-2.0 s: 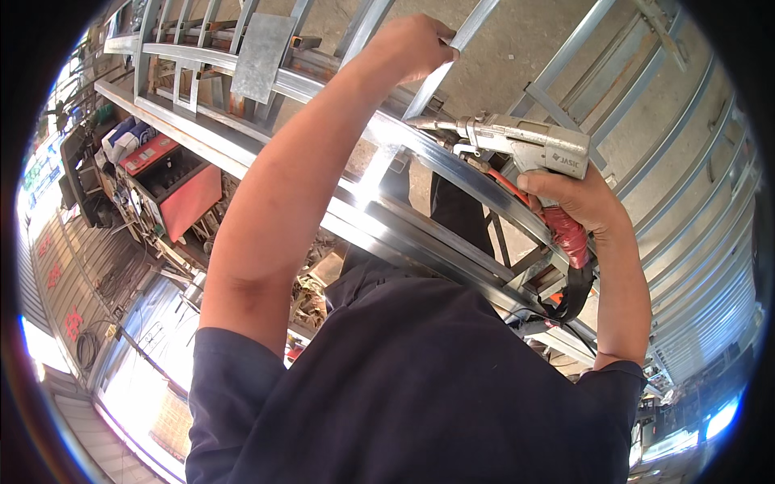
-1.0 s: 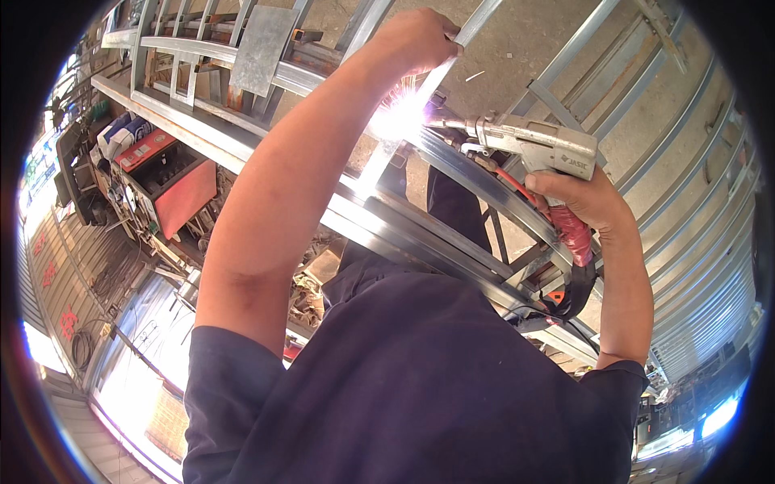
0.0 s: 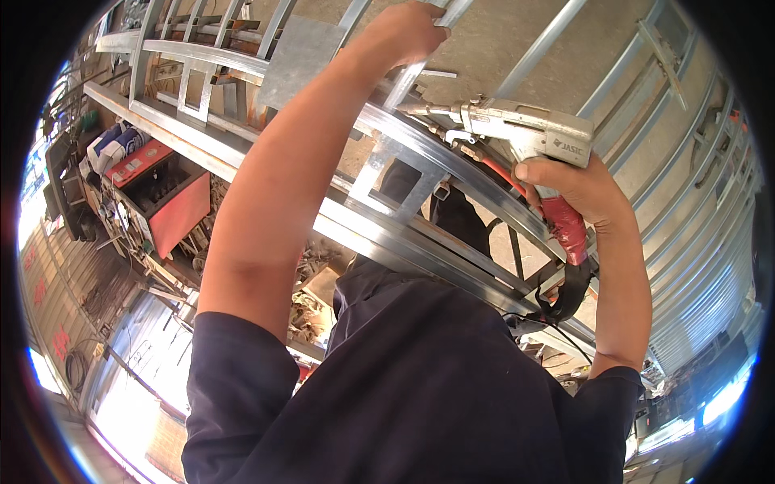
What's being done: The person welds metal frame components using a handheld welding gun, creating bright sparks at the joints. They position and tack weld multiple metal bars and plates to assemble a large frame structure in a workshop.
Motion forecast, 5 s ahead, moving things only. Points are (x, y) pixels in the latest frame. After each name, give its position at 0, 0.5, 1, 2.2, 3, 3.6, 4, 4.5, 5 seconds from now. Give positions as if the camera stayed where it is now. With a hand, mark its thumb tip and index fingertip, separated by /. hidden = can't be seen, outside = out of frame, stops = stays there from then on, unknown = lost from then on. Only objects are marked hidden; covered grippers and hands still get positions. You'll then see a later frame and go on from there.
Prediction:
silver JASIC welding gun with red grip: (535, 132) (517, 125) (517, 128) (545, 142) (587, 211) (601, 245) (582, 211) (459, 80) (443, 74)
rectangular galvanized metal plate: (298, 58) (298, 58) (298, 58) (298, 58) (313, 63) (418, 136) (393, 141) stops
left hand: (444, 34)/(433, 14) (445, 35)/(439, 20) (434, 41)/(440, 35) (443, 20)/(433, 7) (312, 49)/(271, 21) (407, 118)/(389, 90) (384, 98)/(368, 72) (382, 17)/(374, 20) (381, 20)/(374, 16)
right hand: (523, 172)/(517, 151) (507, 162)/(500, 139) (505, 166)/(497, 138) (535, 180)/(531, 159) (567, 255)/(565, 225) (583, 292)/(587, 255) (547, 273)/(560, 231) (438, 122)/(448, 99) (430, 111)/(430, 93)

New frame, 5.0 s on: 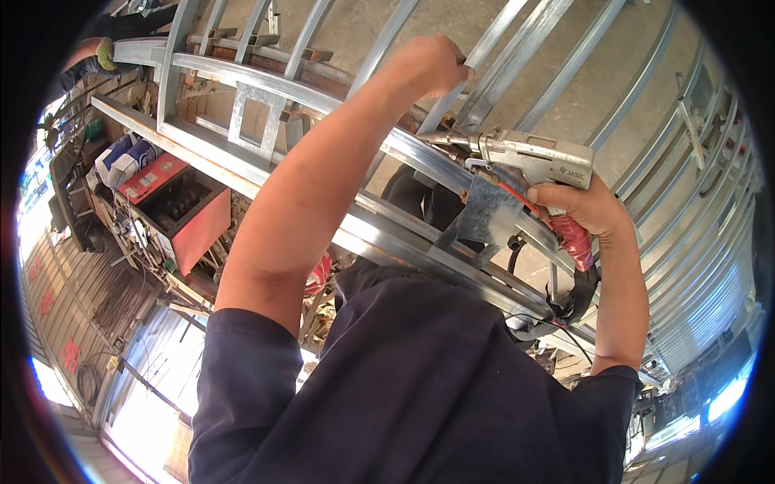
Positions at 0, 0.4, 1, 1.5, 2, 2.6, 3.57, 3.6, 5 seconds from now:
silver JASIC welding gun with red grip: (539, 159) (539, 161) (543, 167) (546, 172) (552, 177) (549, 185) (546, 161) (547, 160) (547, 155)
left hand: (469, 76)/(455, 65) (470, 76)/(457, 66) (469, 76)/(457, 67) (471, 75)/(456, 72) (469, 75)/(454, 72) (469, 76)/(453, 64) (459, 69)/(439, 66) stops
right hand: (531, 196)/(522, 169) (531, 199)/(521, 162) (534, 202)/(530, 172) (536, 208)/(531, 176) (543, 215)/(540, 182) (537, 222)/(533, 183) (541, 200)/(528, 167) (541, 200)/(527, 166) (543, 190)/(530, 159)

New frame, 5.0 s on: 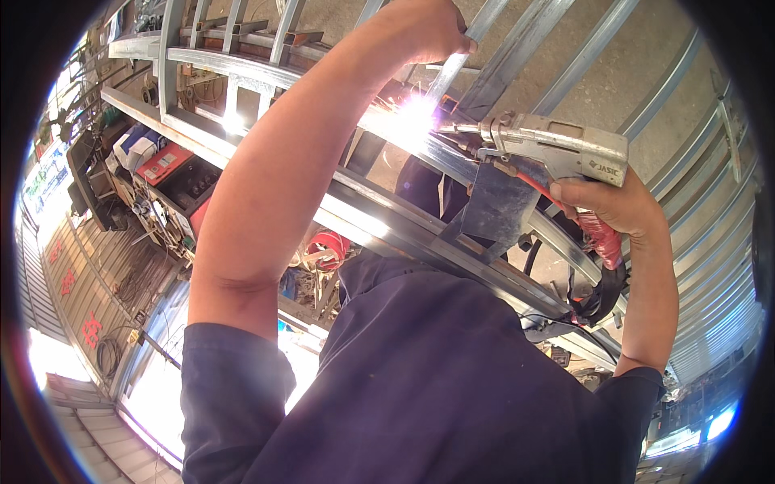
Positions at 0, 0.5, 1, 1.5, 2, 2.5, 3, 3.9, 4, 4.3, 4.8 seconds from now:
silver JASIC welding gun with red grip: (566, 146) (566, 148) (573, 156) (587, 113) (476, 74) (475, 78) (477, 80) (496, 86) (512, 76) (440, 41) (368, 24)
left hand: (462, 41)/(441, 41) (462, 40)/(440, 41) (464, 40)/(443, 39) outside outside outside outside outside outside outside outside
right hand: (557, 190)/(546, 149) (558, 192)/(544, 148) (564, 200)/(559, 165) (568, 181)/(574, 142) (463, 125)/(456, 90) (461, 129)/(456, 97) (462, 128)/(455, 91) (482, 141)/(476, 96) (487, 138)/(488, 88) (415, 110)/(433, 81) (348, 75)/(362, 51)

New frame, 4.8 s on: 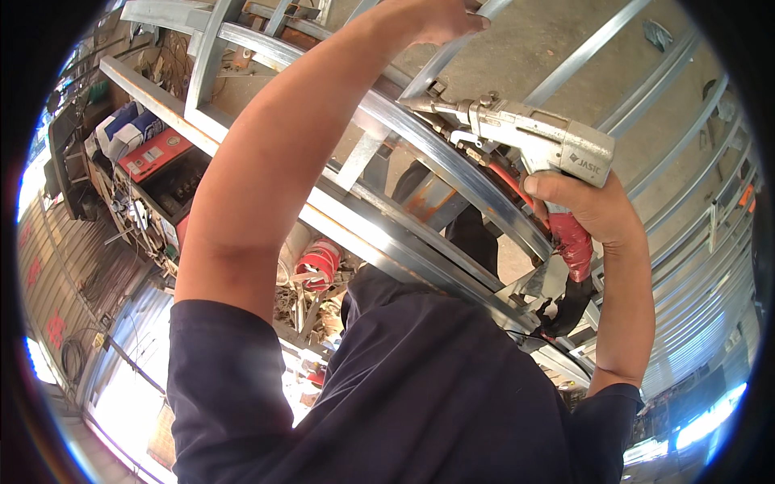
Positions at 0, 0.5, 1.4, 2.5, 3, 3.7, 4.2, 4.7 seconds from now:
silver JASIC welding gun with red grip: (550, 138) (543, 141) (549, 146) (471, 52) (459, 56) (467, 59) (475, 68) (512, 55)
left hand: (482, 23)/(468, 15) (480, 24)/(468, 15) (472, 28)/(469, 22) outside outside outside outside outside
right hand: (531, 185)/(522, 149) (524, 181)/(517, 152) (530, 187)/(526, 161) (453, 99)/(454, 98) (443, 101)/(440, 89) (449, 101)/(445, 76) (453, 109)/(451, 90) (496, 109)/(498, 91)

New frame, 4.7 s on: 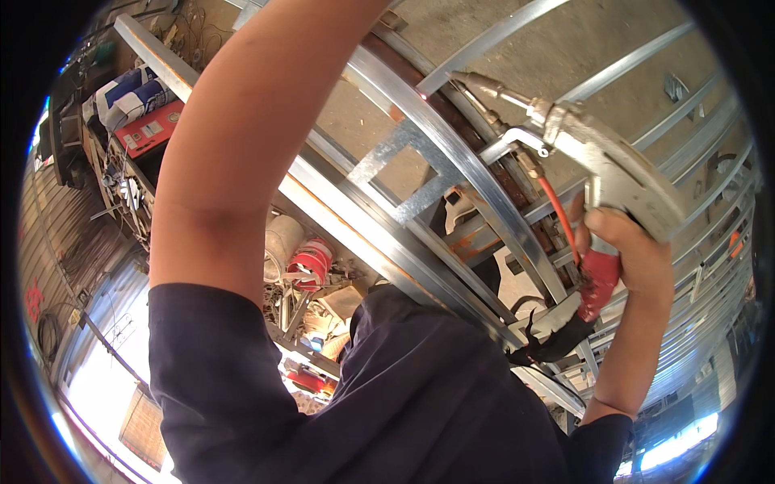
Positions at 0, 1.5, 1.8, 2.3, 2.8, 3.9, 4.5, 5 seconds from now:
silver JASIC welding gun with red grip: (612, 167) (499, 54) (497, 55) (505, 60) (530, 75) (473, 276) (421, 235) (416, 231)
left hand: outside outside outside outside outside (433, 179)/(382, 112) (436, 183)/(400, 126) (434, 183)/(401, 128)
right hand: (592, 216)/(585, 185) (478, 95)/(478, 96) (478, 96)/(476, 95) (485, 106)/(484, 87) (512, 116)/(508, 108) (448, 296)/(484, 252) (406, 253)/(431, 209) (408, 246)/(426, 205)

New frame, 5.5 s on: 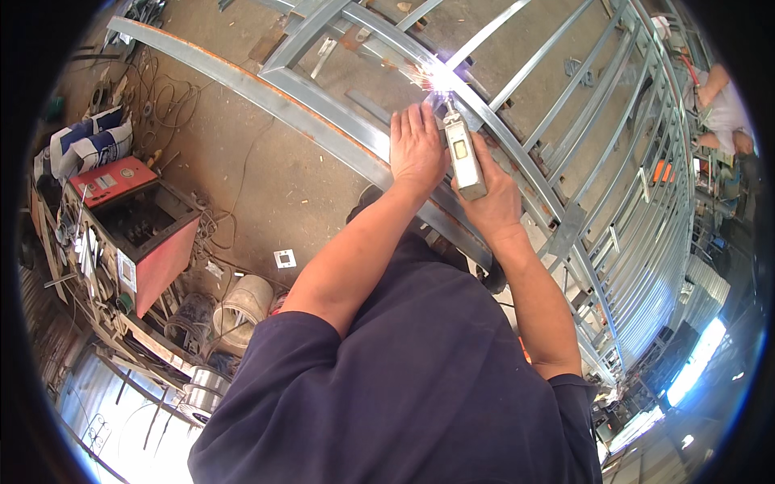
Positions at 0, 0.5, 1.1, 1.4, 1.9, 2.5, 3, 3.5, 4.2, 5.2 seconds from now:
silver JASIC welding gun with red grip: (464, 157) (467, 160) (495, 198) (492, 195) (493, 193) (497, 197) (521, 216) (497, 158) (488, 148) (509, 157)
left hand: (446, 144)/(422, 102) (448, 147)/(422, 102) (456, 146)/(421, 102) (455, 146)/(422, 101) (454, 144)/(421, 99) (455, 144)/(419, 99) (394, 119)/(352, 89) (302, 112)/(270, 138) stops
right hand: (457, 182)/(474, 130) (460, 184)/(476, 133) (487, 213)/(505, 172) (486, 213)/(504, 171) (487, 212)/(505, 169) (490, 215)/(508, 172) (507, 239)/(525, 192) (494, 187)/(481, 168) (486, 176)/(465, 158) (510, 185)/(496, 170)

